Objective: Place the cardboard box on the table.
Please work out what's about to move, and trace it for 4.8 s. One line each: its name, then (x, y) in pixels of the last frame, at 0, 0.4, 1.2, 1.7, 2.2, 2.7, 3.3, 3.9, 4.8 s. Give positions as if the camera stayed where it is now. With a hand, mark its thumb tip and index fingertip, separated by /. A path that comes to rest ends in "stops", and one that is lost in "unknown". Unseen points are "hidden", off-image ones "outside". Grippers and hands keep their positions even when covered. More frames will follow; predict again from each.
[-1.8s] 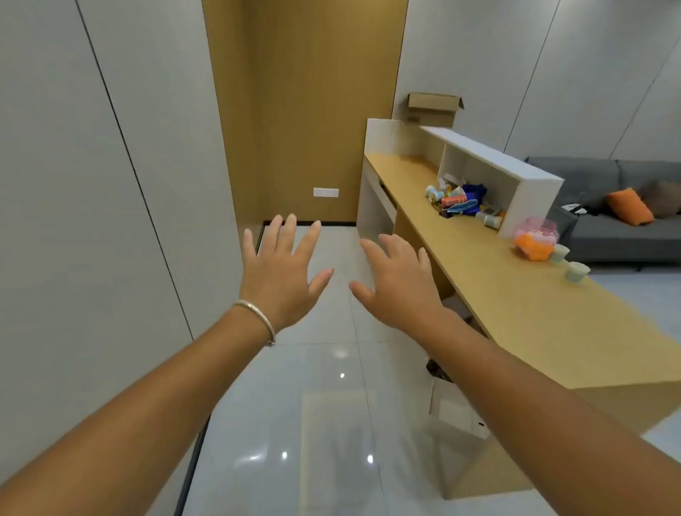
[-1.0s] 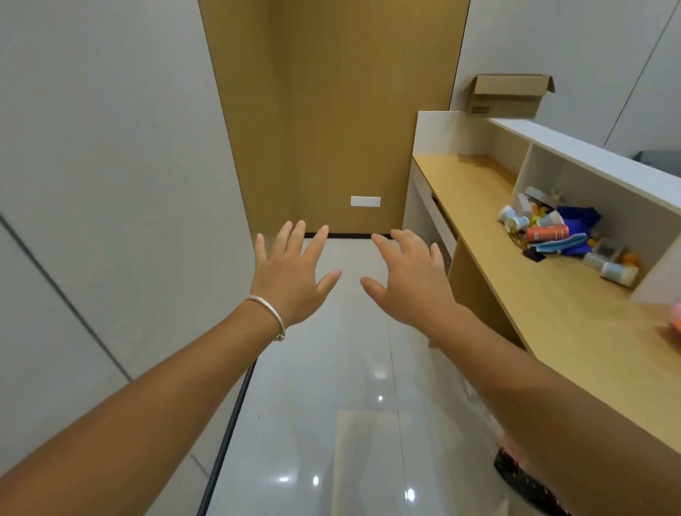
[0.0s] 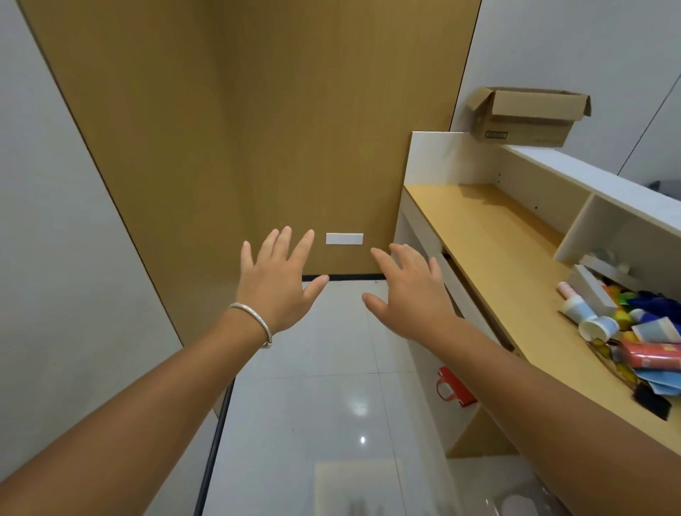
cardboard box: (528, 116) (528, 116) (528, 116) (528, 116) (528, 116) (519, 117) (506, 122) (499, 147) (470, 215)
left hand: (324, 272)/(307, 227) (330, 204)/(318, 176) (379, 143)/(374, 128) (435, 124)/(437, 109) (477, 99)/(483, 86) (482, 103)/(488, 96) (470, 106)/(475, 103) (456, 138)/(459, 134) (425, 204)/(431, 200)
right hand: (363, 289)/(376, 244) (364, 206)/(371, 178) (398, 147)/(406, 132) (458, 125)/(473, 111) (497, 104)/(512, 91) (486, 101)/(502, 95) (470, 106)/(484, 104) (459, 137)/(475, 134) (436, 204)/(452, 199)

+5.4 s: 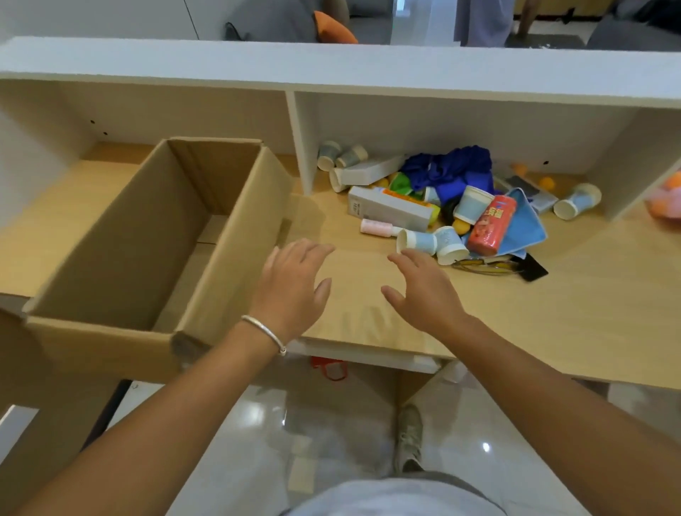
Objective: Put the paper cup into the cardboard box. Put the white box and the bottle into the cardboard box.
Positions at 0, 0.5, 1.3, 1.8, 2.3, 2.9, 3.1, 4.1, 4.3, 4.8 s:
blue and white paper cup: (416, 243) (418, 245) (370, 248) (269, 198) (199, 256) stops
blue and white paper cup: (450, 246) (451, 238) (412, 249) (380, 233) (183, 171) hidden hidden hidden hidden (201, 208)
small pink bottle: (379, 228) (379, 228) (379, 228) (379, 228) (379, 228) (379, 228) (380, 230) (334, 228) (260, 195) (175, 268)
long white box: (390, 209) (390, 209) (390, 209) (390, 209) (390, 209) (390, 209) (388, 210) (348, 194) (298, 149) (228, 174)
left hand: (328, 277)/(330, 244) (419, 259)/(418, 222) (366, 238)/(363, 212) (268, 182)/(244, 148) (159, 208)/(116, 173) (349, 191)/(340, 149) (378, 212)/(374, 188) (332, 203)/(330, 194) (261, 171)/(251, 154) (149, 226)/(123, 198)
right hand: (382, 286)/(390, 252) (453, 256)/(455, 225) (414, 236)/(408, 225) (387, 217)/(376, 217) (217, 127)/(211, 108) (409, 207)/(415, 184) (429, 218)/(433, 190) (378, 195)/(377, 176) (328, 154)/(325, 131) (218, 149)/(207, 125)

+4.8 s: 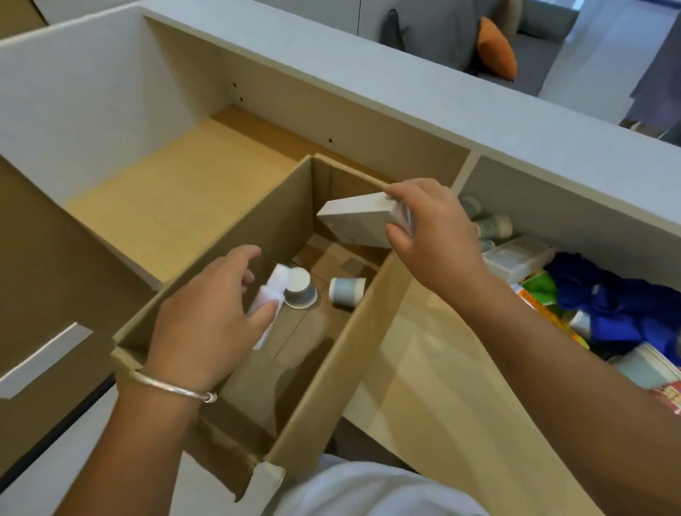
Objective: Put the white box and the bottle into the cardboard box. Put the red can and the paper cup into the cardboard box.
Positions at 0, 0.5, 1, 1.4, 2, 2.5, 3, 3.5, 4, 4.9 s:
small pink bottle: (268, 302) (267, 310) (266, 317) stops
long white box: (364, 219) (299, 258) stops
long white box: (518, 257) (518, 257) (518, 257) (526, 259) (490, 256) (236, 282) (246, 316) (256, 353) stops
orange bottle with yellow cap: (548, 314) (548, 314) (540, 312) (520, 310) (503, 320) (437, 240) (350, 243) (377, 235) (344, 217) (344, 217)
left hand: (278, 298)/(261, 249) (416, 309)/(413, 265) (526, 305)/(517, 261) (520, 285)/(490, 250) (492, 306)/(452, 239) (232, 347)/(172, 279) (233, 366)/(189, 291) (337, 350)/(309, 282) (564, 377)/(567, 323) (676, 388)/(647, 342)
right hand: (387, 222)/(386, 187) (482, 296)/(489, 261) (561, 353)/(573, 317) (548, 342)/(552, 306) (535, 364)/(540, 326) (463, 298)/(473, 236) (372, 244)/(361, 211) (375, 239)/(373, 204) (584, 412)/(600, 376) (661, 392)/outside

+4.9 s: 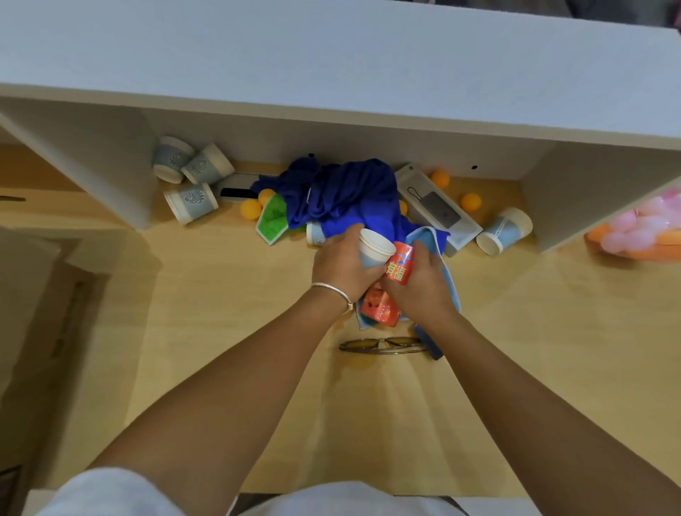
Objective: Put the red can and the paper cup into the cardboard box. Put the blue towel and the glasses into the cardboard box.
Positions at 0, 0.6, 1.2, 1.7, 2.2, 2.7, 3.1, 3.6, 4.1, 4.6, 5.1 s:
blue and white paper cup: (372, 249) (237, 218) outside outside stops
red can: (388, 283) (315, 248) outside hidden hidden hidden hidden outside stops
yellow-lensed glasses: (382, 345) (382, 345) (382, 345) (382, 345) (382, 345) (397, 345) (368, 334) (121, 270) outside outside outside
light blue towel: (434, 261) (434, 261) (434, 261) (434, 261) (434, 261) (394, 280) (399, 268) (205, 184) outside outside outside
left hand: (387, 266)/(362, 230) (240, 241)/(198, 195) outside outside (320, 302)/(277, 256) (382, 354)/(379, 337) (353, 341)/(350, 333) (60, 316)/(53, 300) outside outside (170, 284)/(150, 256)
right hand: (384, 273)/(414, 240) (293, 246)/(317, 191) outside outside (391, 286)/(407, 242) (416, 308)/(415, 267) (425, 277)/(414, 265) (197, 228)/(181, 203) outside (180, 267)/(178, 231) (280, 250)/(280, 222)

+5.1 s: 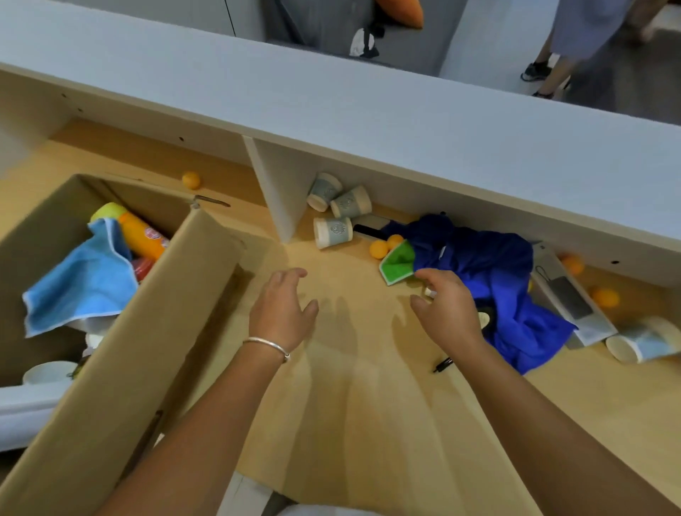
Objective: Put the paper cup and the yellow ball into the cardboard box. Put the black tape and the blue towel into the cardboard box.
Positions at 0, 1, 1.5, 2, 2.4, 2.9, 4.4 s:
blue and white paper cup: (333, 232) (327, 254) (172, 257) hidden hidden hidden hidden
yellow ball: (379, 249) (365, 254) (231, 245) (14, 342) hidden hidden hidden
black tape measure: (485, 318) (485, 318) (485, 318) (485, 318) (485, 318) (472, 323) (60, 291)
royal blue towel: (519, 319) (519, 319) (519, 319) (519, 319) (519, 319) (510, 322) (259, 180)
left hand: (315, 301)/(304, 273) (324, 271)/(314, 238) (192, 283)/(140, 235) (72, 321)/outside (336, 346)/(317, 296) (472, 351)/(458, 313) (74, 290)/(32, 269)
right hand: (413, 298)/(417, 272) (366, 261)/(366, 251) (231, 259)/(237, 225) (151, 302)/(155, 252) (432, 364)/(457, 325) (514, 360)/(534, 320) (276, 140)/(257, 110)

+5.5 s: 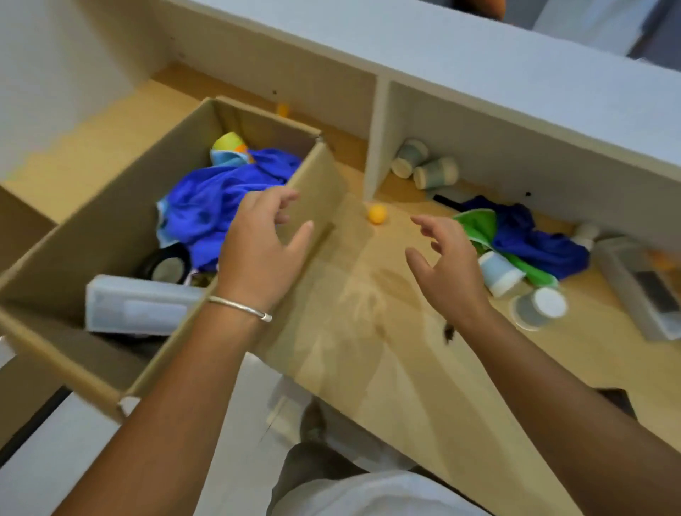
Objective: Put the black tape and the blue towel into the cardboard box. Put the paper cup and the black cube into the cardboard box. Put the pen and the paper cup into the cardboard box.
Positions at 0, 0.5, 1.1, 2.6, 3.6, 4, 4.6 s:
blue and white paper cup: (538, 309) (538, 309) (546, 311) (161, 292) hidden hidden hidden
black pen: (449, 331) (449, 331) (449, 331) (449, 331) (449, 331) (449, 331) (458, 302)
left hand: (308, 225)/(297, 196) (514, 305)/(507, 270) (558, 323)/(554, 287) (333, 286)/(312, 219) (538, 472)/(520, 411) (489, 353)/(473, 314) (476, 326)/(471, 297)
right hand: (409, 249)/(412, 216) (612, 346)/(628, 318) (600, 421)/(619, 387) (394, 320)/(413, 282) outside outside outside

